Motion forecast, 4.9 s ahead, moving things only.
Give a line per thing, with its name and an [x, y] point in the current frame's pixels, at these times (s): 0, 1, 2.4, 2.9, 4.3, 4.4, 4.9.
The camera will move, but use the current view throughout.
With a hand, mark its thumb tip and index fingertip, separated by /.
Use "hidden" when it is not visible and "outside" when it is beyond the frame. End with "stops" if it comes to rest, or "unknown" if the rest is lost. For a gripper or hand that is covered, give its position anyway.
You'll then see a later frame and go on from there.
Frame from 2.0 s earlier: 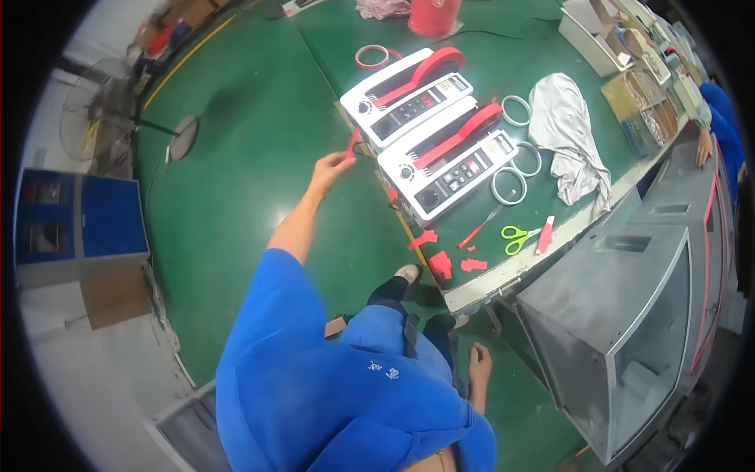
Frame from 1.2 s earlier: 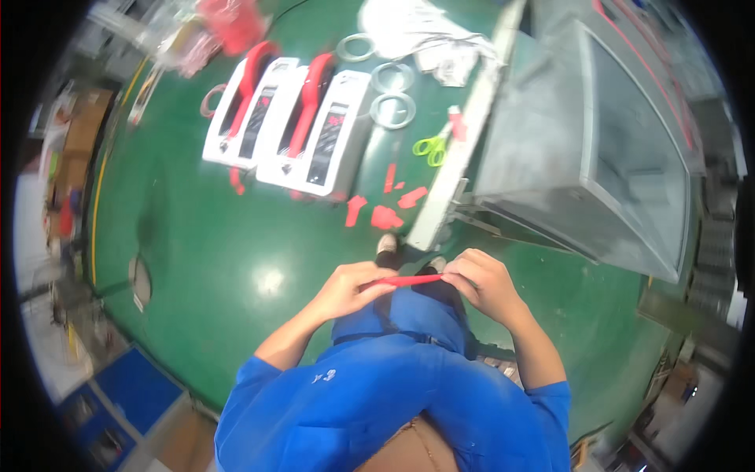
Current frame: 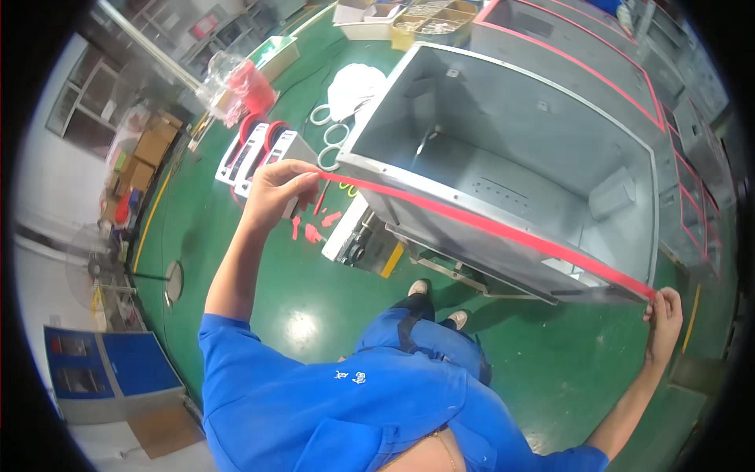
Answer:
red tape strip: [493, 227] [540, 231] [540, 233] [541, 233] [535, 230] [530, 229] [518, 225]
left hand: [314, 176]/[316, 176] [317, 141]/[316, 143] [316, 142]/[313, 142] [317, 141]/[315, 142] [322, 142]/[319, 145] [322, 144]/[319, 146] [330, 148]/[326, 149]

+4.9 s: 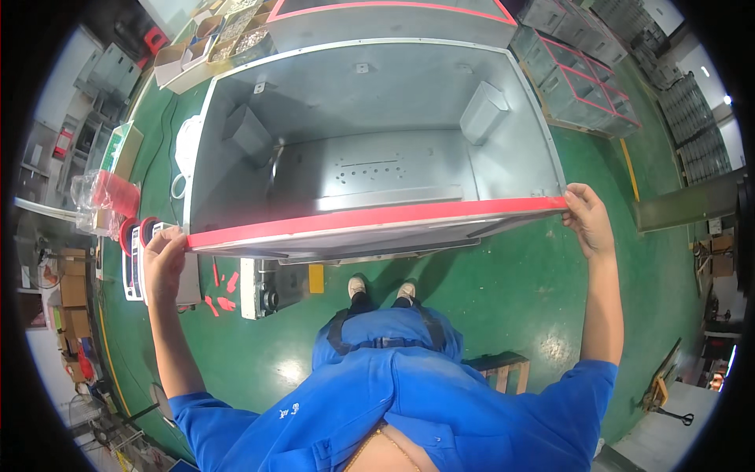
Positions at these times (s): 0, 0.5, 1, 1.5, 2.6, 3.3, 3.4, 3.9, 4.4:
red tape strip: [377, 216] [373, 218] [360, 219] [317, 225] [305, 226] [284, 230] stops
left hand: [180, 236]/[179, 239] [182, 240]/[180, 243] [186, 241]/[182, 241] [191, 241]/[186, 240] [197, 236]/[194, 237] [198, 235]/[194, 237] [198, 235]/[194, 238] [200, 234]/[197, 235] [189, 237]/[193, 228]
right hand: [568, 193]/[566, 189] [569, 194]/[567, 191] [573, 193]/[573, 190] [448, 233]/[455, 191] [431, 234]/[424, 196] unknown

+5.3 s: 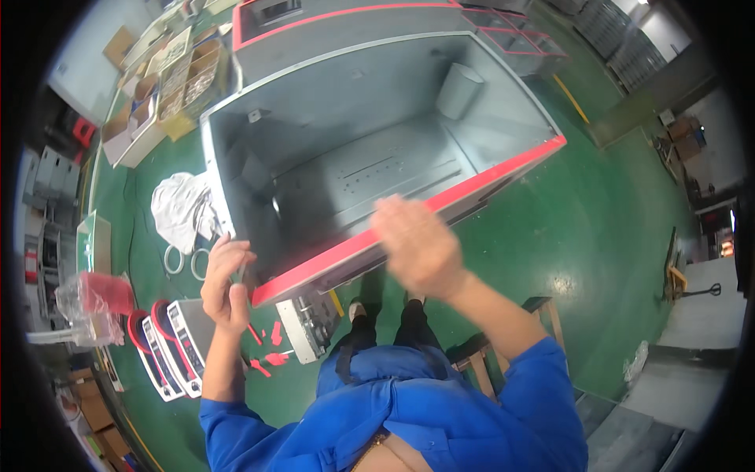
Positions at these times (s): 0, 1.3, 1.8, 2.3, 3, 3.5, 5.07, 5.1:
red tape strip: [431, 205] [514, 185] [514, 185] [539, 196] [578, 113] [471, 69] [407, 65] [407, 66]
open gray metal box: [366, 159] [400, 164] [398, 151] [409, 179] [504, 174] [431, 174] [402, 177] [402, 177]
left hand: [240, 281]/[240, 251] [361, 256]/[371, 192] [359, 243]/[354, 210] [363, 278]/[391, 238] [473, 188]/[470, 160] [474, 265]/[459, 251] [470, 257]/[478, 211] [470, 256]/[478, 210]
right hand: [398, 246]/[381, 217] [425, 325]/[421, 300] [375, 293]/[380, 283] [408, 300]/[403, 289] [555, 280]/[545, 272] [548, 208]/[537, 201] [526, 216]/[512, 207] [525, 217]/[511, 209]

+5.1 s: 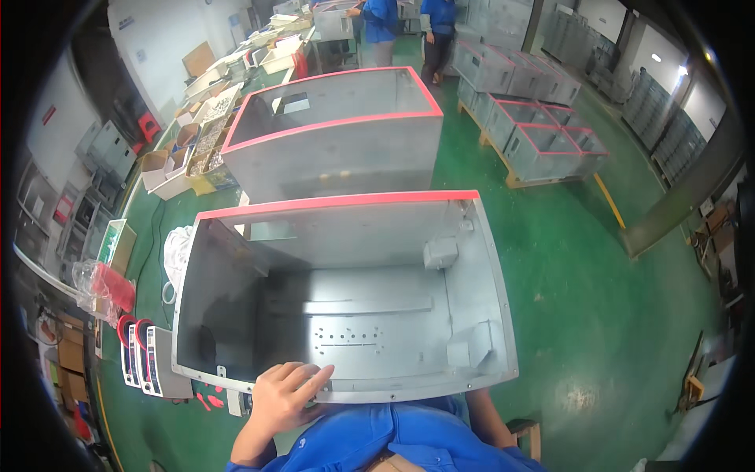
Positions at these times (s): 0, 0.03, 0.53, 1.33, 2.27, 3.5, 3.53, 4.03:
red tape strip: [336, 201] [338, 201] [330, 191] [311, 187] stops
open gray metal box: [342, 301] [343, 300] [342, 283] stops
left hand: [326, 402]/[332, 370] [327, 401]/[332, 370] [340, 390]/[332, 356] outside/[309, 459] [322, 434]/[318, 431] [307, 419]/[298, 417] [308, 420]/[300, 418] [302, 425]/[297, 423]
right hand: [490, 354]/[478, 342] [489, 355]/[478, 343] [491, 328]/[488, 317] [338, 461]/[338, 454] [360, 442]/[360, 437] [370, 423]/[373, 418] [371, 421]/[374, 416] [328, 443]/[327, 437]

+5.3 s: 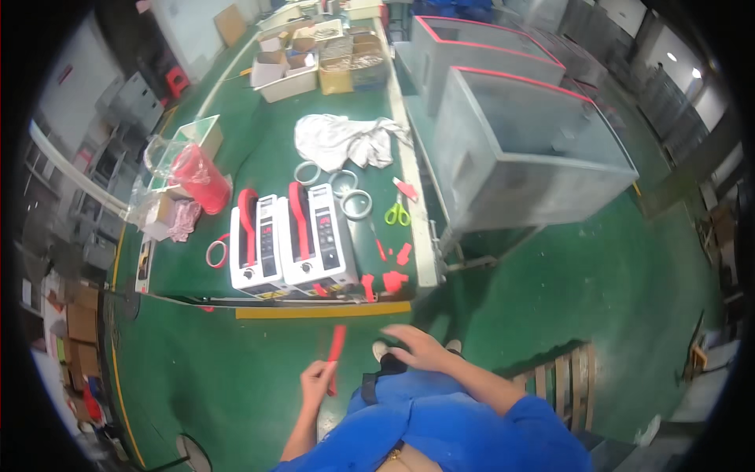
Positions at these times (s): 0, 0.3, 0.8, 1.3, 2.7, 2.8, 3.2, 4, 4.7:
red tape strip: [335, 358] [405, 360] [543, 323] [581, 210] [586, 158] [585, 161] [582, 167] stops
left hand: [334, 365]/[333, 369] [423, 362]/[420, 357] [473, 348]/[470, 340] [448, 218]/[444, 217] [449, 146]/[445, 149] [444, 149]/[440, 152] [441, 150]/[438, 153] [431, 157]/[428, 158] [442, 153]/[441, 155]
right hand: [394, 352]/[386, 332] [440, 354]/[438, 347] [602, 300]/[601, 295] [650, 211]/[651, 211] [635, 162]/[634, 164] [634, 163]/[633, 166] [631, 170]/[631, 172] stops

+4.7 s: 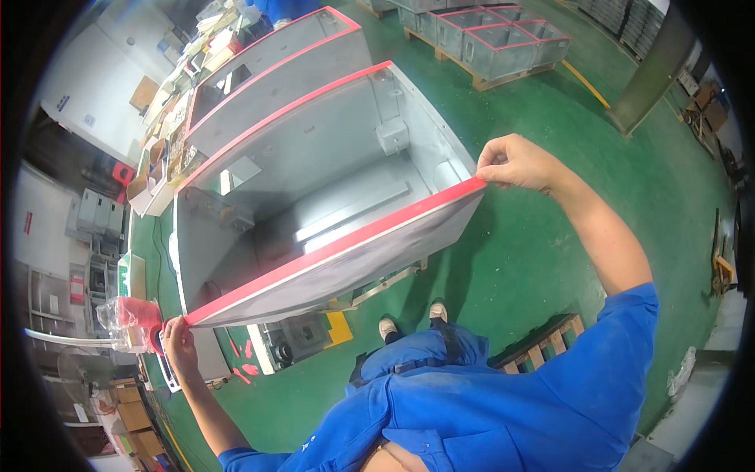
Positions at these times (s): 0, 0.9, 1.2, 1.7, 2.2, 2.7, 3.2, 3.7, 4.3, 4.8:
red tape strip: [335, 247] [325, 254] [327, 254] [328, 253] [313, 261] [319, 257] [302, 265] [295, 267] [285, 271] [271, 277]
right hand: [482, 176]/[485, 175] [484, 175]/[489, 174] [485, 174]/[490, 174] [484, 174]/[491, 174] [487, 174]/[495, 172] [486, 173]/[492, 172] [489, 170]/[493, 164] [492, 168]/[494, 161] [377, 258]/[354, 229] [364, 261]/[335, 238]

